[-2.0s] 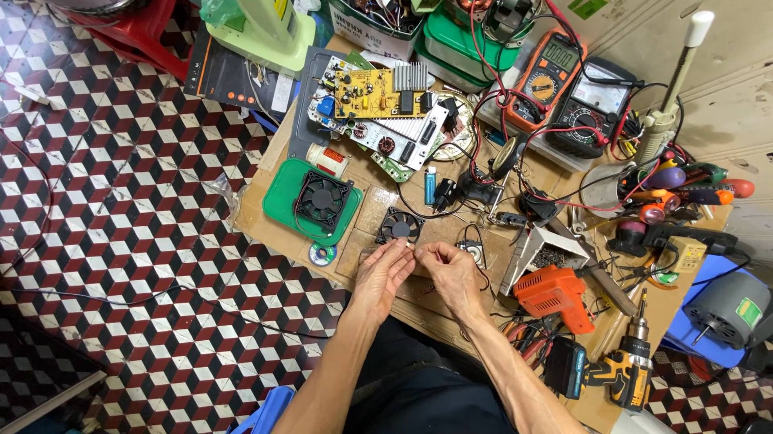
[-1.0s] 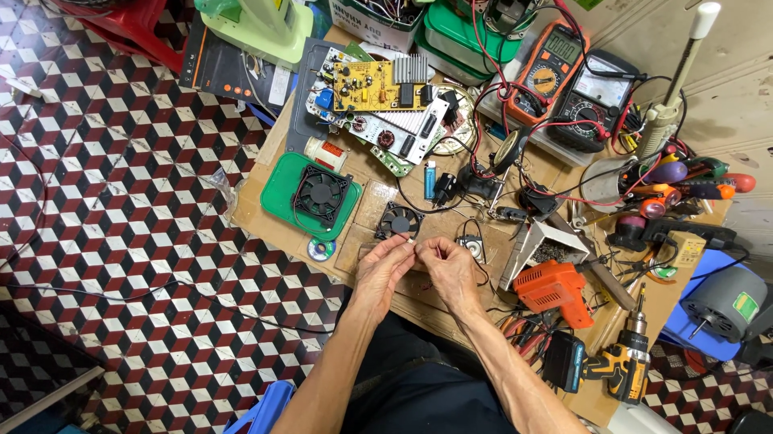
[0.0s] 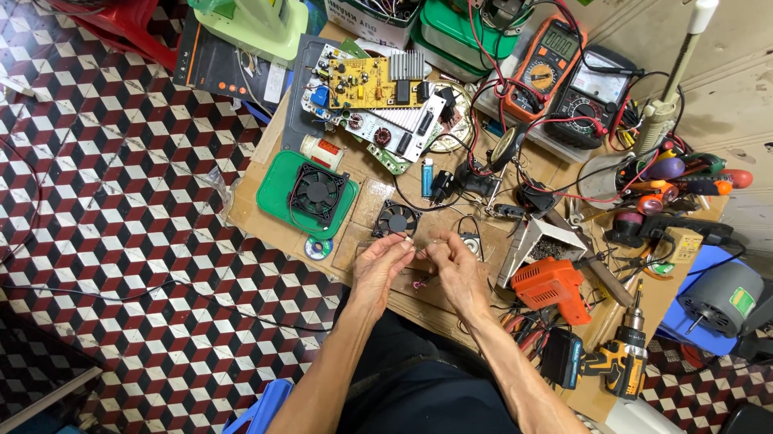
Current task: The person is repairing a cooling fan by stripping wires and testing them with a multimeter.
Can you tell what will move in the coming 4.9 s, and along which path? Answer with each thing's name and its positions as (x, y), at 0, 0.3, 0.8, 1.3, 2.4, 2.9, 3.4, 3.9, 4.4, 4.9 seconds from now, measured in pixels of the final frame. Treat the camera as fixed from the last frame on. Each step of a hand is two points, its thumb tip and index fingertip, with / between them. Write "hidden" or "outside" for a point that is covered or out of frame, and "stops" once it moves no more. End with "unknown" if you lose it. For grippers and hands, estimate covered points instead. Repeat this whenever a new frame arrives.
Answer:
thin black power lead with red tip: (420, 281) (419, 280) (419, 281) (418, 280) (419, 274) (412, 281) (427, 215) (410, 225) (419, 230) (400, 264)
left hand: (403, 246)/(402, 239) (405, 246)/(405, 239) (405, 246)/(406, 238) (407, 245)/(407, 237) (404, 244)/(403, 237) (402, 246)/(400, 239) (396, 251)/(396, 243) (381, 229)/(386, 221) (394, 238)/(399, 234) (391, 241)/(395, 236)
right hand: (431, 247)/(426, 237) (417, 247)/(416, 251) (419, 246)/(418, 253) (419, 247)/(416, 251) (419, 246)/(419, 248) (429, 246)/(425, 250) (474, 206)/(462, 213) (424, 243)/(421, 231) (438, 254)/(430, 242) (409, 271)/(409, 260)

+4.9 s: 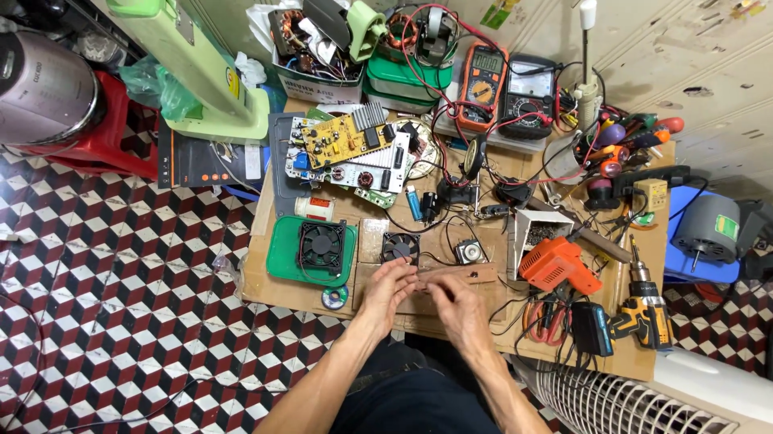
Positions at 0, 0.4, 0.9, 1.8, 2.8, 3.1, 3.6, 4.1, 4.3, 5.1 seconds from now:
right hand: (432, 287)/(429, 278) (427, 281)/(421, 276) (428, 277)/(424, 275) (427, 276)/(425, 281) (424, 280)/(422, 279) (443, 279)/(435, 267) (422, 277)/(424, 277) (423, 274)/(420, 271) (422, 269)/(417, 270) (416, 275)/(416, 279)

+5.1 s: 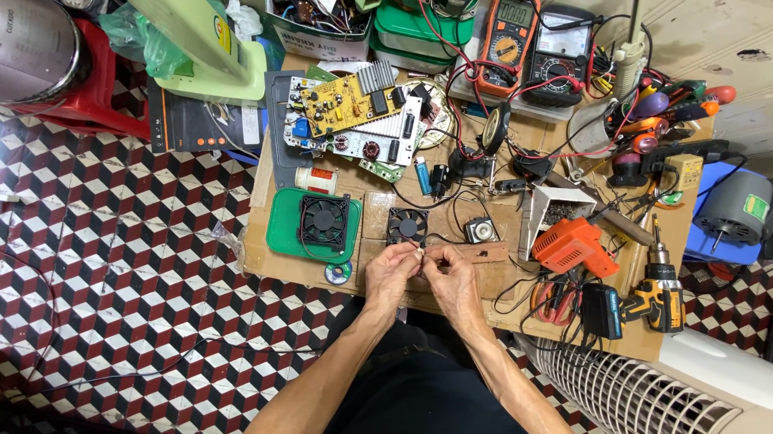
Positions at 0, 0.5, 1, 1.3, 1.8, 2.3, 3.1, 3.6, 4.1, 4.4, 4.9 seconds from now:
left hand: (419, 254)/(417, 247) (418, 254)/(416, 247) (414, 268)/(413, 260) (410, 275)/(408, 269) (408, 277)/(405, 270) (409, 276)/(407, 270) (410, 275)/(407, 270) (411, 277)/(408, 269) (410, 277)/(408, 269) (408, 272)/(406, 265) (397, 268)/(395, 260)
right hand: (426, 257)/(425, 261) (426, 257)/(426, 263) (422, 271)/(424, 274) (418, 280)/(420, 283) (417, 281)/(419, 285) (418, 281)/(419, 286) (419, 280)/(420, 285) (420, 280)/(421, 285) (420, 280)/(420, 285) (433, 271)/(428, 270) (466, 256)/(461, 257)

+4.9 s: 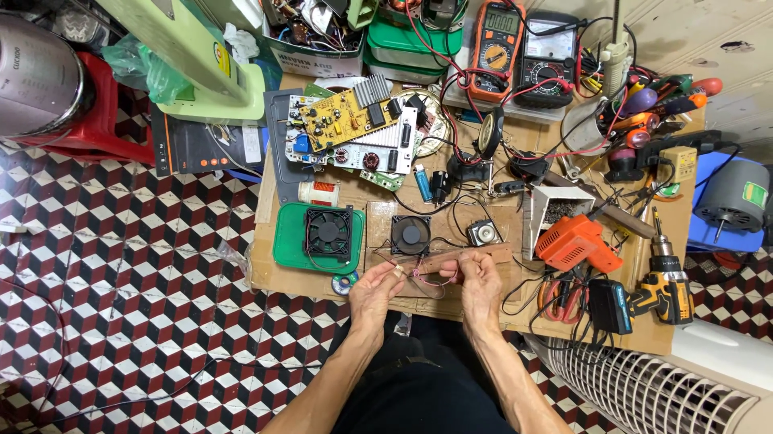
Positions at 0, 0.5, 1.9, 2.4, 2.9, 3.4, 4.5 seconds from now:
small black cooling fan with white connector: (411, 235) (411, 235) (411, 235) (414, 235) (418, 240) (430, 246) (430, 246)
thin black power lead with red tip: (429, 276) (432, 291) (441, 283) (492, 282) (492, 282) (459, 313) (474, 281)
left hand: (398, 272)/(395, 265) (407, 277)/(405, 269) (409, 288)/(407, 281) (404, 287)/(402, 280) (408, 285)/(406, 279) (419, 296)/(418, 288) (420, 281)/(418, 273)
right hand: (464, 256)/(459, 258) (457, 291)/(452, 288) (427, 310)/(436, 322) (433, 256)/(439, 251) (435, 262)/(440, 264) (473, 302)/(473, 278) (438, 289)/(436, 294)

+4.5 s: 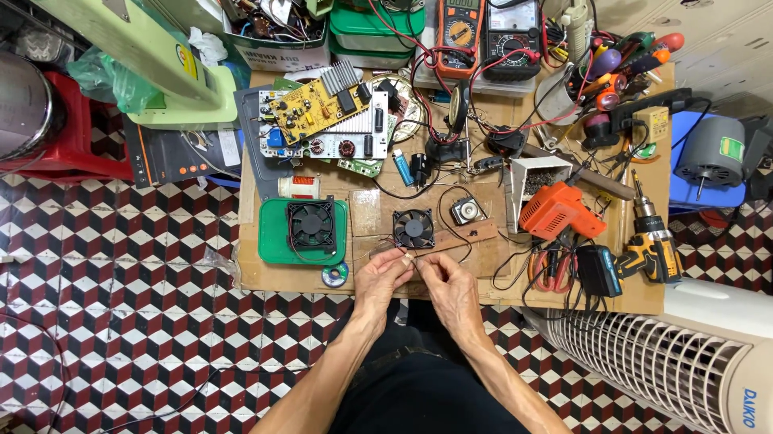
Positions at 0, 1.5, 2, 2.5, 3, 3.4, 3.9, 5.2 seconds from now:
small black cooling fan with white connector: (413, 228) (413, 228) (413, 228) (413, 228) (413, 228) (413, 228) (413, 228) (412, 205)
thin black power lead with red tip: (457, 253) (453, 251) (452, 250) (453, 251) (453, 250) (488, 254) (493, 202) (494, 219)
left hand: (405, 260)/(403, 253) (407, 262)/(404, 256) (407, 262)/(405, 256) (407, 263)/(405, 256) (405, 265)/(403, 258) (383, 252)/(381, 245) (382, 240)/(382, 214) (404, 210)/(423, 208)
right hand: (421, 264)/(421, 270) (413, 264)/(418, 267) (414, 264)/(417, 266) (414, 264)/(418, 267) (413, 264)/(417, 267) (531, 212)/(524, 217) (510, 183)/(512, 164) (509, 271)/(507, 253)

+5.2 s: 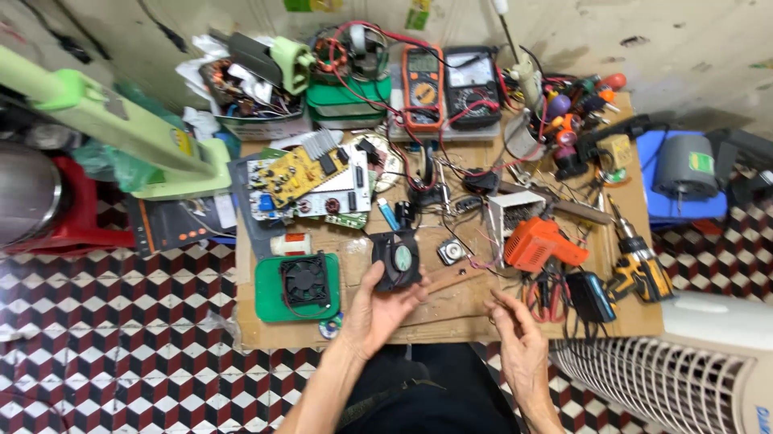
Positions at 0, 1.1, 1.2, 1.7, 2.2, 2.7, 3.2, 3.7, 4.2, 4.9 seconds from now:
small black cooling fan with white connector: (396, 259) (401, 280) (400, 279) (397, 280) (397, 278) (398, 278) (404, 271) (456, 247) (515, 238) (496, 250)
left hand: (387, 267)/(408, 260) (355, 274)/(421, 281) (355, 273)/(424, 286) (356, 273)/(413, 272) (358, 273)/(410, 275) (359, 274)/(412, 275) (420, 288)/(393, 258) (452, 267)/(397, 224) (494, 249)/(490, 248) (454, 256)/(462, 256)
right hand: (498, 313)/(495, 295) (457, 253)/(429, 228) (454, 258)/(437, 234) (405, 283)/(420, 253) (393, 283)/(416, 252) (394, 283)/(417, 253) (446, 258)/(429, 250) (489, 250)/(473, 234) (565, 249)/(545, 229) (534, 260)/(518, 244)

